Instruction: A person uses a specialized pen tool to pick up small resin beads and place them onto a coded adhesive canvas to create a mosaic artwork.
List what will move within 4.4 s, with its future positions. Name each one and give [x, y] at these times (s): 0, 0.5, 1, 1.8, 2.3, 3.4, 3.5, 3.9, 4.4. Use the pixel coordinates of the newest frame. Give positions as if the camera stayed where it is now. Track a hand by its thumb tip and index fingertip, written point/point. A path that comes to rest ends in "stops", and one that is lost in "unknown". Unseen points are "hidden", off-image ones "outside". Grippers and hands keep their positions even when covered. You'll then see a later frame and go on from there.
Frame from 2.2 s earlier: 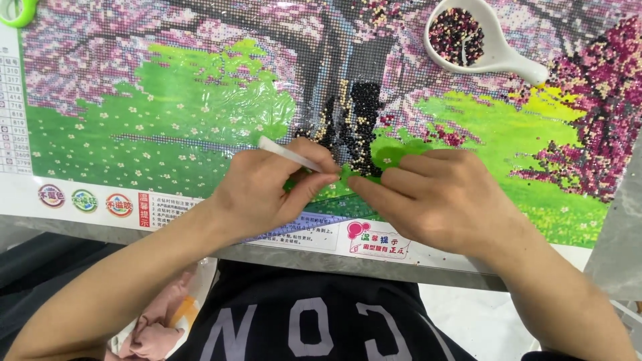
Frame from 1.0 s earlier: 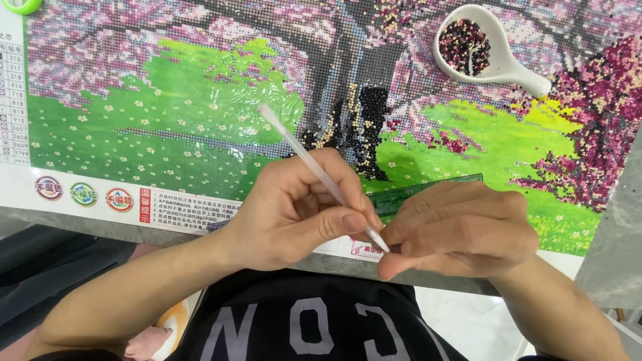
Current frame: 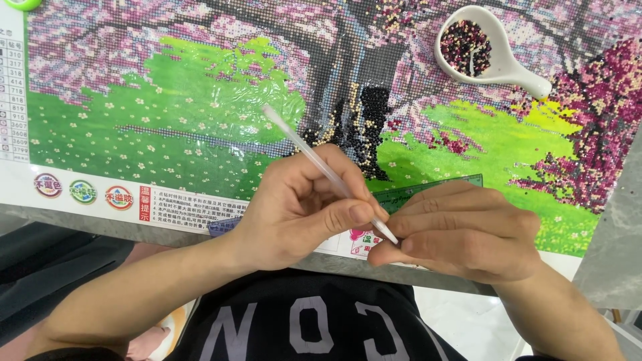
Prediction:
translucent white diamond painting pen: [331, 175] [327, 174] [322, 173] [318, 175] [326, 184] [326, 176] [330, 176] [335, 181] [334, 170]
left hand: [367, 213]/[365, 198] [364, 210]/[359, 196] [364, 213]/[360, 198] [363, 212]/[358, 196] [368, 213]/[359, 200] [340, 185]/[345, 166] [343, 184]/[344, 164] stops
right hand: [370, 262]/[404, 244] [370, 259]/[402, 241] [368, 255]/[397, 236] [368, 251]/[395, 234] [373, 250]/[405, 233] [366, 210]/[375, 204] [368, 207]/[377, 201] [371, 203]/[380, 199] [375, 199]/[384, 196]

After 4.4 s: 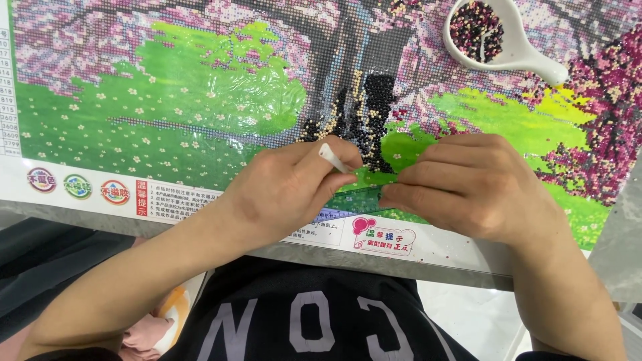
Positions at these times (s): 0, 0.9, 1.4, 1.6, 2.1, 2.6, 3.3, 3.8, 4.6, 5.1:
translucent white diamond painting pen: [338, 163] [354, 169] [362, 165] [355, 155] [343, 89] [378, 31] [372, 29] [399, 44] [410, 45] [399, 43]
left hand: [352, 176]/[350, 160] [359, 180]/[357, 168] [359, 177]/[347, 172] [363, 176]/[356, 167] [385, 164]/[381, 135] [408, 72]/[402, 52] [403, 66]/[394, 45] [413, 76]/[415, 56] [416, 71]/[412, 64] [414, 74]/[412, 67]
right hand: [382, 195]/[390, 191] [381, 196]/[389, 194] [374, 198]/[386, 196] [374, 201]/[389, 196] [390, 179]/[397, 176] [447, 98]/[423, 106] [569, 59]/[559, 39] [524, 78]/[524, 89] [436, 102]/[425, 111] [436, 98]/[413, 96]

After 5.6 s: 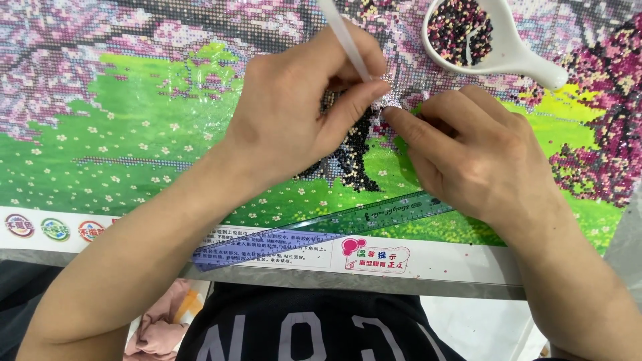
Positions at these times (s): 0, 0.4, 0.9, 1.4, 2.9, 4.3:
translucent white diamond painting pen: [349, 46] [342, 40] [364, 48] [362, 53] [296, 114] [274, 94]
left hand: [384, 84]/[375, 71] [377, 79]/[369, 64] [387, 91]/[376, 83] [384, 95]/[374, 86] [322, 165]/[310, 144] [312, 147]/[305, 126]
right hand: [414, 115]/[389, 113] [412, 116]/[388, 113] [412, 115]/[386, 110] [414, 120]/[392, 120] [351, 178]/[325, 180] [352, 178]/[343, 175]

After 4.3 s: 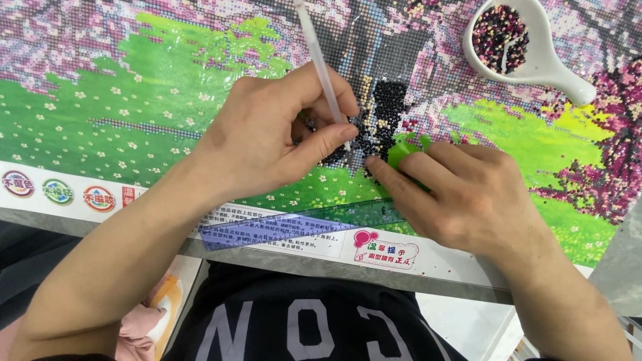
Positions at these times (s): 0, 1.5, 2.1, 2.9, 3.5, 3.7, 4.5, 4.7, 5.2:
right hand: [383, 169]/[374, 165] [381, 181]/[368, 174] [380, 182]/[366, 177] [380, 182]/[366, 174] [384, 172]/[371, 166] [406, 157]/[375, 150] [418, 137]/[390, 114] [425, 132]/[394, 110] [424, 122]/[379, 103]

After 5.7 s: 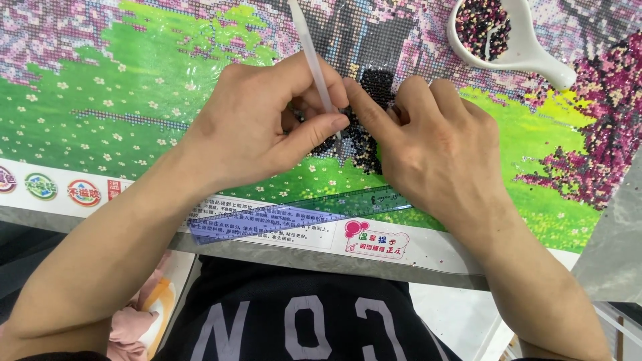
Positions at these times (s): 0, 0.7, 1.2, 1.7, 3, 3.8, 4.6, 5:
translucent white diamond painting pen: [315, 67] [307, 63] [305, 64] [304, 62] [296, 60] [296, 60] [205, 148] [209, 146]
left hand: [344, 123]/[338, 101] [344, 117]/[332, 96] [344, 110]/[334, 95] [342, 109]/[331, 93] [336, 108]/[323, 91] [335, 109]/[323, 89] [261, 162]/[251, 153] [259, 148]/[247, 142]
right hand: [404, 105]/[351, 83] [408, 113]/[345, 85] [403, 116]/[342, 90] [398, 116]/[349, 95] [418, 107]/[382, 87] [405, 121]/[368, 111] [334, 164]/[297, 158] [331, 161]/[286, 158]

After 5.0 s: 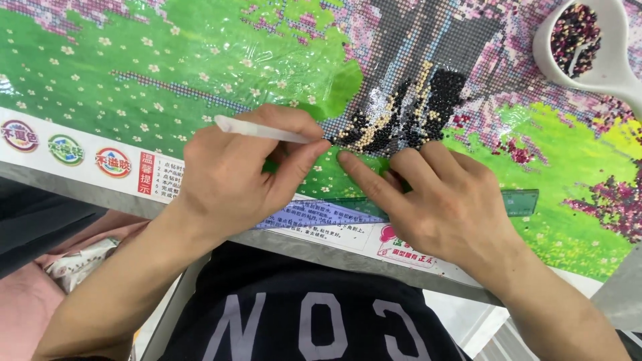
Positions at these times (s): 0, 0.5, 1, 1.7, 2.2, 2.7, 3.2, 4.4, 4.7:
translucent white diamond painting pen: [271, 132] [283, 132] [273, 163] [370, 226] [373, 222] [379, 214] [393, 205] [487, 130] [495, 130]
left hand: [324, 141]/[311, 133] [326, 140]/[317, 131] [383, 193]/[383, 176] [482, 252]/[481, 235] [489, 255]/[481, 236] [485, 258]/[477, 233] [495, 250]/[492, 230] [546, 195]/[527, 177] [544, 192]/[532, 173]
right hand: [390, 163]/[342, 153] [385, 163]/[343, 156] [470, 188]/[486, 178] [491, 251]/[501, 229] [482, 257]/[500, 231] [479, 256]/[503, 233] [492, 255]/[510, 231] [514, 222]/[547, 228] [514, 211]/[553, 222]

